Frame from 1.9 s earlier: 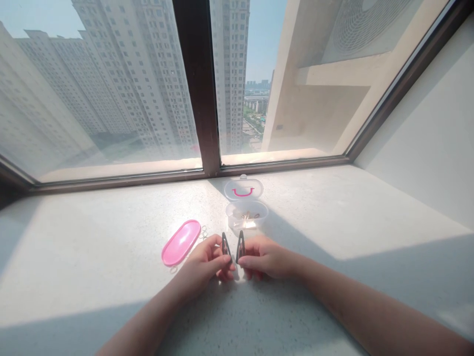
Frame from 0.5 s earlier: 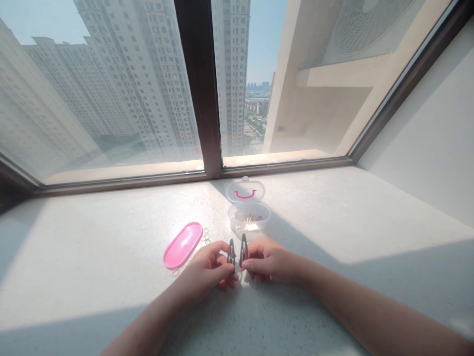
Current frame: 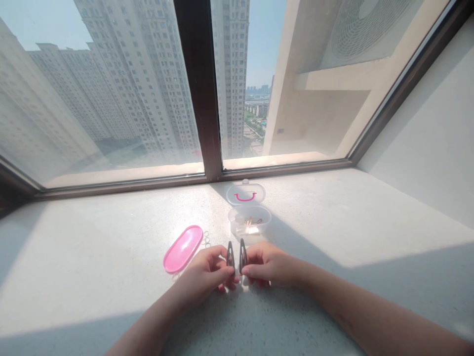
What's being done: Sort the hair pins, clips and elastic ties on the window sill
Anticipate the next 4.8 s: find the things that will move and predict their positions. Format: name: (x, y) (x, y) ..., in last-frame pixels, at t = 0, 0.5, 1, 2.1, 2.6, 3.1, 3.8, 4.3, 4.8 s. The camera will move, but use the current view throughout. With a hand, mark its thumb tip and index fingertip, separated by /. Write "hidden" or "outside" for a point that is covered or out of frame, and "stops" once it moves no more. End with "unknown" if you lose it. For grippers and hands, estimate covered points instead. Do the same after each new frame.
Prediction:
left hand: (235, 269)/(233, 269) (235, 266)/(233, 263) (237, 266)/(234, 264) (236, 261)/(232, 261) (234, 265)/(233, 261) (235, 267)/(234, 264) (238, 265)/(234, 262) (238, 263)/(233, 259) (238, 262)/(234, 255)
right hand: (246, 275)/(245, 281) (246, 275)/(245, 280) (246, 277)/(240, 281) (245, 277)/(244, 269) (246, 280)/(242, 264) (245, 276)/(238, 261) stops

